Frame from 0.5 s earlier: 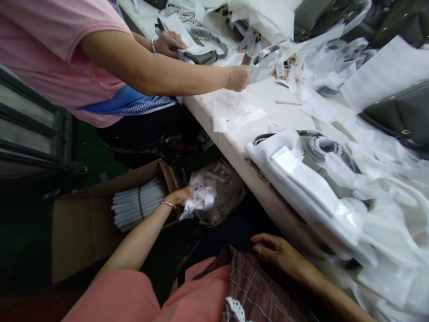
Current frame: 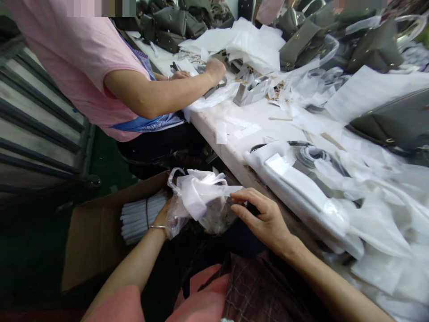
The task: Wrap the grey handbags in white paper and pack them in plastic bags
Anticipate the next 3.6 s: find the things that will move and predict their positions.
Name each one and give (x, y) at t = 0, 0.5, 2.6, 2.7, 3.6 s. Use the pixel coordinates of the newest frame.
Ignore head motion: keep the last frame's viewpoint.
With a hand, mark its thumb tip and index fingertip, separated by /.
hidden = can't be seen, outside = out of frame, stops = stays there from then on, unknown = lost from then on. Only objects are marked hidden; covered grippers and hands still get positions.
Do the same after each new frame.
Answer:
bunch of white paper strips and clear plastic: (197, 196) (213, 191) (307, 185) (309, 184) (337, 173)
right hand: (233, 208)/(229, 199) (222, 205)/(231, 181) (385, 143)/(321, 145) (370, 138)/(317, 146) outside

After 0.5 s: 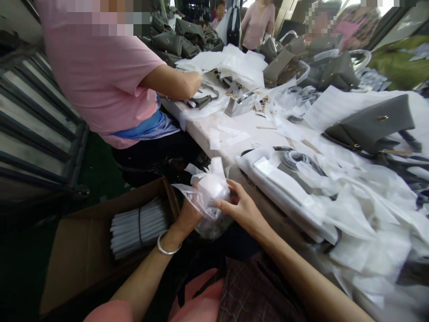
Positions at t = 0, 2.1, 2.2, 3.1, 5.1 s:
bunch of white paper strips and clear plastic: (208, 191) (280, 175) (281, 174) (303, 167) hidden
right hand: (215, 202)/(224, 182) (324, 140)/(289, 145) (315, 137)/(286, 146) (411, 140)/(401, 131) (288, 193)/(288, 183)

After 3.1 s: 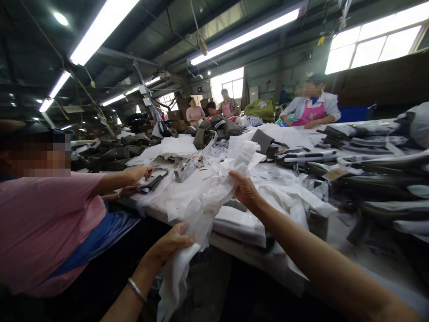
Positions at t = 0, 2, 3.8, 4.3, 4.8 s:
bunch of white wrapping paper strips: hidden (191, 296) (168, 282) (168, 281) (164, 224)
left hand: (195, 241)/(201, 230) (194, 282)/(193, 291) unknown
right hand: (229, 172)/(232, 166) (219, 226)/(219, 217) (171, 267)/(166, 254) (163, 266)/(165, 254) (186, 197)/(187, 195)

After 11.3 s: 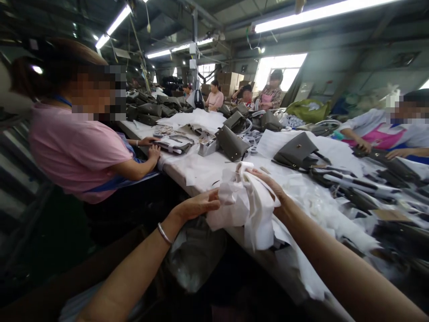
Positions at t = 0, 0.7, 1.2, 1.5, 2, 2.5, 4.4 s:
bunch of white wrapping paper strips: (244, 204) (229, 192) (218, 196) (207, 199) (206, 216) (227, 210) (201, 169)
left hand: (218, 205)/(233, 199) (235, 204)/(235, 201) (213, 201)/(208, 205) (211, 196)/(217, 189) (205, 199)/(207, 177) (210, 229)/(220, 221) (224, 169)/(226, 163)
right hand: (247, 173)/(242, 172) (228, 188)/(225, 183) (250, 182)/(243, 180) (220, 202)/(220, 182) (215, 204)/(211, 193) (231, 180)/(229, 179) (291, 209)/(293, 195)

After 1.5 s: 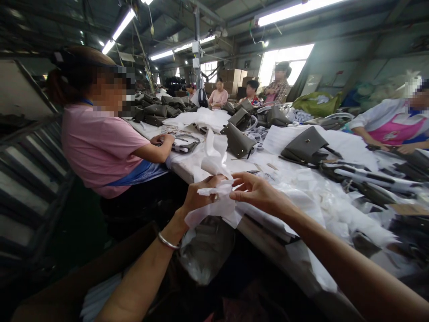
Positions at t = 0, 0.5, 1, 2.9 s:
bunch of white wrapping paper strips: (216, 193) (215, 210) (236, 205) (208, 166)
left hand: (221, 190)/(226, 183) (215, 193)/(216, 171) (220, 222)/(229, 214) (231, 165)/(233, 159)
right hand: (231, 195)/(229, 176) (225, 196)/(220, 186) (240, 174)/(237, 173) (301, 202)/(302, 189)

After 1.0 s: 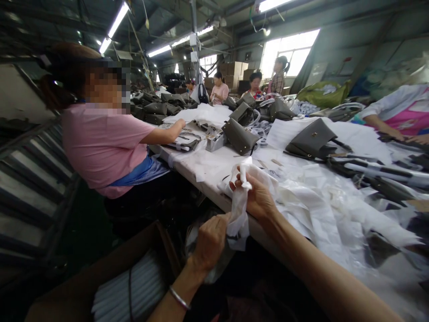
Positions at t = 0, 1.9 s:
bunch of white wrapping paper strips: (239, 204) (210, 164)
left hand: (223, 223)/(233, 215) (233, 163)/(235, 157)
right hand: (243, 174)/(240, 172) (310, 201)/(310, 186)

